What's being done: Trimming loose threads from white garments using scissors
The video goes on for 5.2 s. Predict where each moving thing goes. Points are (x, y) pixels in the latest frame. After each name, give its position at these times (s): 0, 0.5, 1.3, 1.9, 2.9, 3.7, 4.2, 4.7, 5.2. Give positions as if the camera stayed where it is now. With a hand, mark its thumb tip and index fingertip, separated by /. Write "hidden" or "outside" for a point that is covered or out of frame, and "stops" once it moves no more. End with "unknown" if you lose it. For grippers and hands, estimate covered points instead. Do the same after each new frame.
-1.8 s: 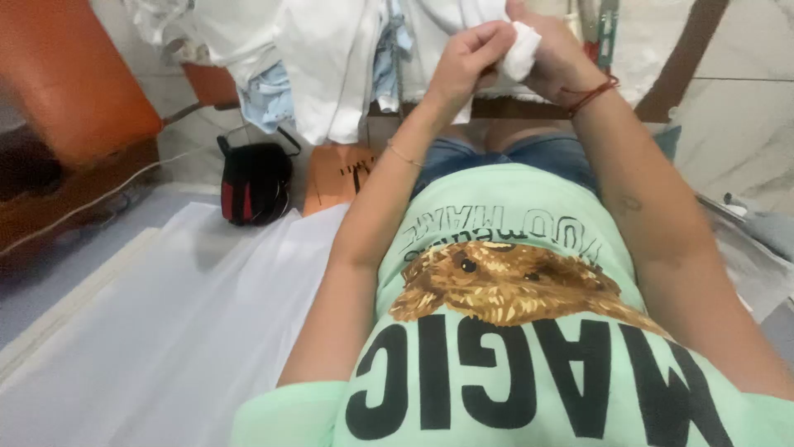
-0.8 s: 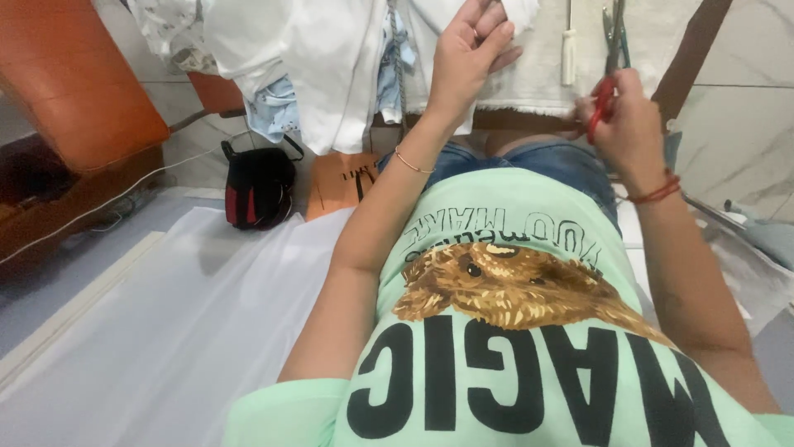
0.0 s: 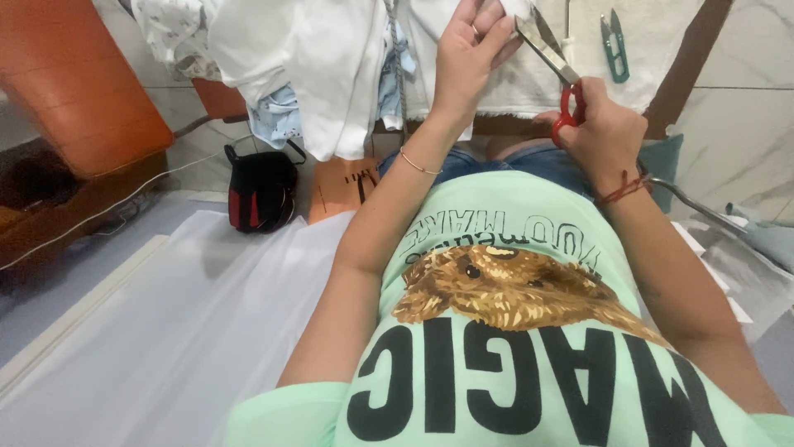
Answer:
red-handled scissors: (566, 73) (566, 67) (563, 65) (560, 69) (616, 54) (597, 21) (588, 17) (596, 18) (574, 69)
small white garment with cuffs: (449, 25) (450, 25) (450, 25) (451, 22) (458, 22) (478, 26) (480, 24) (481, 16) (463, 1)
left hand: (508, 20)/outside (503, 21)/outside (522, 33)/outside (524, 35)/outside (529, 38)/(525, 8) (518, 77)/(526, 73) (520, 50)/(536, 58) (511, 46)/(530, 43) (469, 15)/(499, 1)
right hand: (532, 119)/(582, 92) (534, 106)/(581, 86) (525, 108)/(576, 86) (526, 115)/(576, 92) (570, 66)/(605, 73) (548, 48)/(581, 31) (558, 40)/(572, 23) (544, 37)/(575, 30) (540, 117)/(588, 92)

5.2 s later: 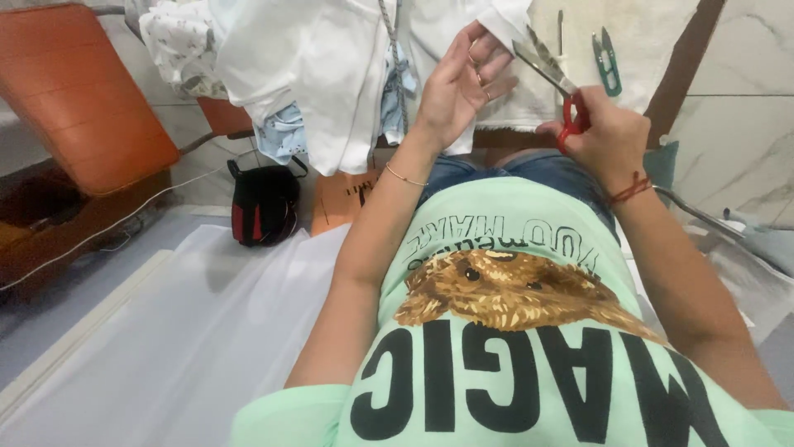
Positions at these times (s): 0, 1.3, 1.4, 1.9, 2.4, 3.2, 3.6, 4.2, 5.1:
red-handled scissors: (566, 86) (558, 85) (558, 84) (556, 78) (555, 93) (557, 99) (557, 117) (553, 116) (567, 134)
small white garment with cuffs: (459, 25) (455, 29) (455, 28) (454, 31) (463, 19) (460, 36) (461, 44) (461, 47) (471, 47)
left hand: (465, 37)/(493, 24) (469, 36)/(499, 16) (471, 35)/(500, 17) (495, 44)/(498, 23) (521, 62)/(495, 27) (528, 73)/(515, 43) (528, 77)/(515, 55) (533, 94)/(519, 59) (513, 100)/(520, 89)
right hand: (536, 130)/(581, 106) (535, 124)/(575, 102) (529, 126)/(573, 101) (529, 114)/(571, 100) (531, 128)/(569, 116) (536, 129)/(567, 123) (535, 143)/(571, 140) (521, 148)/(562, 140) (537, 168)/(576, 150)

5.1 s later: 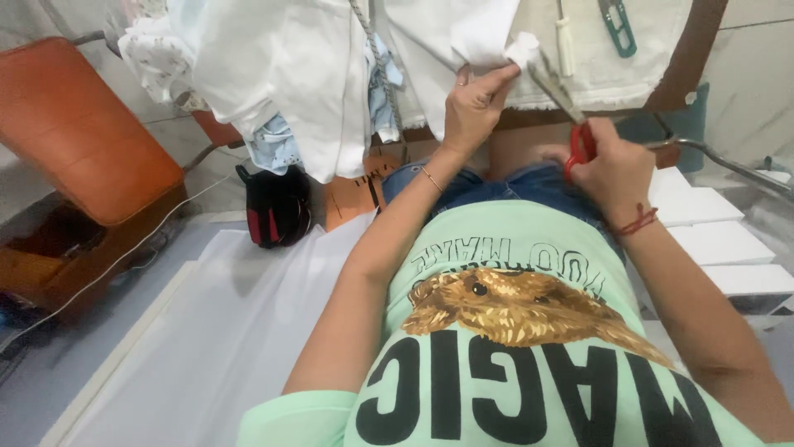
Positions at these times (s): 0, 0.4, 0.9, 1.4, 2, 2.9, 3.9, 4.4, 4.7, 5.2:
red-handled scissors: (574, 114) (570, 117) (572, 115) (604, 112) (595, 40) (657, 12) (600, 12) (614, 18) (625, 15) (605, 35)
small white garment with cuffs: (457, 32) (458, 34) (459, 35) (460, 35) (468, 32) (477, 23) (471, 28) (474, 29) (471, 34) (474, 40)
left hand: (511, 84)/(516, 72) (512, 84)/(518, 72) (510, 84)/(522, 74) (516, 88)/(521, 76) (531, 98)/(532, 79) (529, 87)/(534, 60) (502, 46)/(501, 51) (517, 49)/(511, 36) (515, 52)/(517, 52) (525, 51)/(515, 59)
right hand: (544, 155)/(586, 131) (550, 147)/(583, 141) (558, 146)/(585, 139) (563, 141)/(600, 143) (535, 75)/(574, 57) (585, 28)/(629, 24) (541, 49)/(584, 32) (553, 52)/(602, 31) (554, 31)/(602, 21) (548, 52)/(598, 43)

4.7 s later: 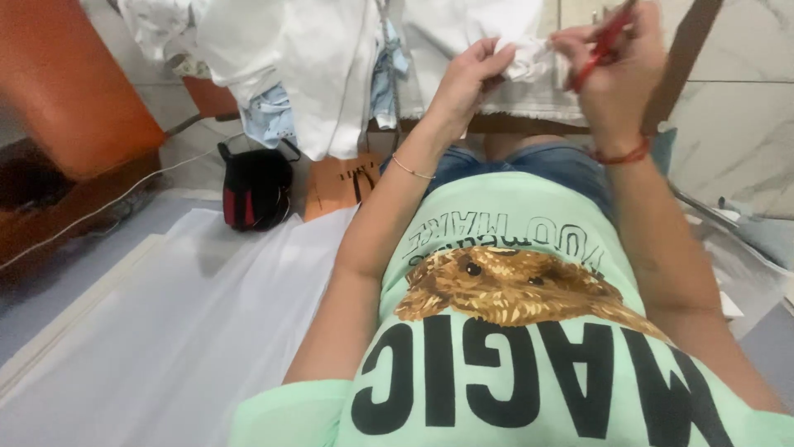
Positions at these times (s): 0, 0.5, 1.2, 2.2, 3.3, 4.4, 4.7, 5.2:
red-handled scissors: (614, 25) (595, 42) (571, 50) (583, 86) (583, 38) (604, 41) (550, 64) (565, 50)
small white garment with cuffs: (476, 25) (478, 30) (476, 30) (478, 16) (475, 27) (482, 34) (482, 33) (501, 43)
left hand: (514, 49)/(515, 51) (523, 48)/(513, 56) (522, 61)/(506, 68) (515, 36)/(511, 33) (516, 66)/(528, 41) (453, 138)/(447, 114) (467, 91)/(463, 90) (480, 75)/(478, 83)
right hand: (551, 32)/(595, 27) (543, 52)/(588, 47) (555, 59)/(571, 56) (547, 121)/(592, 103) (534, 76)/(557, 60) (562, 51)/(595, 52) (511, 102)/(535, 84) (516, 74)/(548, 66)

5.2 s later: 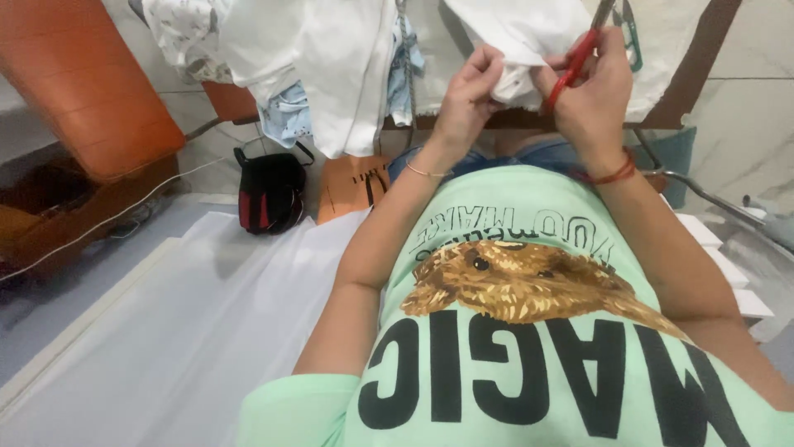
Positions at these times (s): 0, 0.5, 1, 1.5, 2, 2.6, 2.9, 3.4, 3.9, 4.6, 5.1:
red-handled scissors: (589, 37) (574, 29) (556, 20) (591, 9) (597, 47) (599, 81) (595, 78) (590, 69) (637, 55) (623, 27) (639, 21)
small white garment with cuffs: (524, 32) (514, 35) (509, 42) (499, 31) (467, 13) (468, 20) (465, 20) (462, 22) (464, 23) (472, 14) (476, 23)
left hand: (502, 65)/(500, 73) (507, 69)/(506, 73) (492, 73)/(490, 91) (437, 54)/(468, 40) (519, 26)/(510, 8) (555, 44)/outside (558, 48)/outside (559, 42)/outside (555, 61)/(552, 34) (539, 52)/(530, 61) (537, 73)/(553, 53)
right hand: (539, 64)/(572, 54) (532, 71)/(550, 55) (521, 65)/(532, 56) (546, 20)/(572, 7) (550, 97)/(587, 63) (562, 121)/(613, 106) (558, 120)/(609, 105) (553, 108)/(604, 102) (583, 64)/(615, 60) (564, 50)/(599, 40) (578, 34)/(613, 23)

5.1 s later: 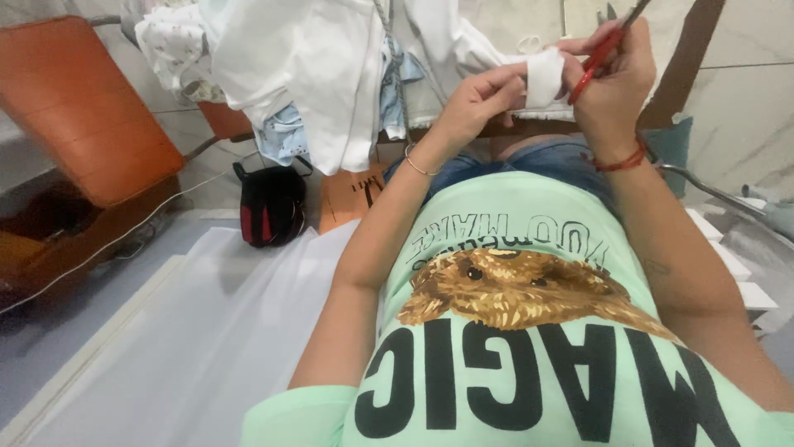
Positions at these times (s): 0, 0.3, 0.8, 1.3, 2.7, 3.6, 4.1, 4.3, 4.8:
red-handled scissors: (613, 37) (587, 64) (573, 83) (569, 82) (577, 77) (587, 31) (609, 53) (580, 87) (576, 78)
small white garment with cuffs: (457, 45) (437, 34) (437, 33) (438, 38) (436, 35) (460, 37) (441, 35) stops
left hand: (519, 89)/(534, 68) (490, 52)/(500, 20) (488, 45)/(508, 17) (491, 43)/(511, 14) (517, 44)/(513, 21) (508, 74)/(506, 91) (461, 54)/(502, 32) (435, 43)/(495, 17) (454, 39)/(513, 16)
right hand: (556, 51)/(588, 40) (545, 101)/(585, 88) (542, 126)/(586, 94) (536, 126)/(582, 99) (542, 111)/(588, 108) (553, 42)/(573, 33) (551, 88)/(601, 68) (542, 131)/(592, 103) (544, 121)/(594, 99)

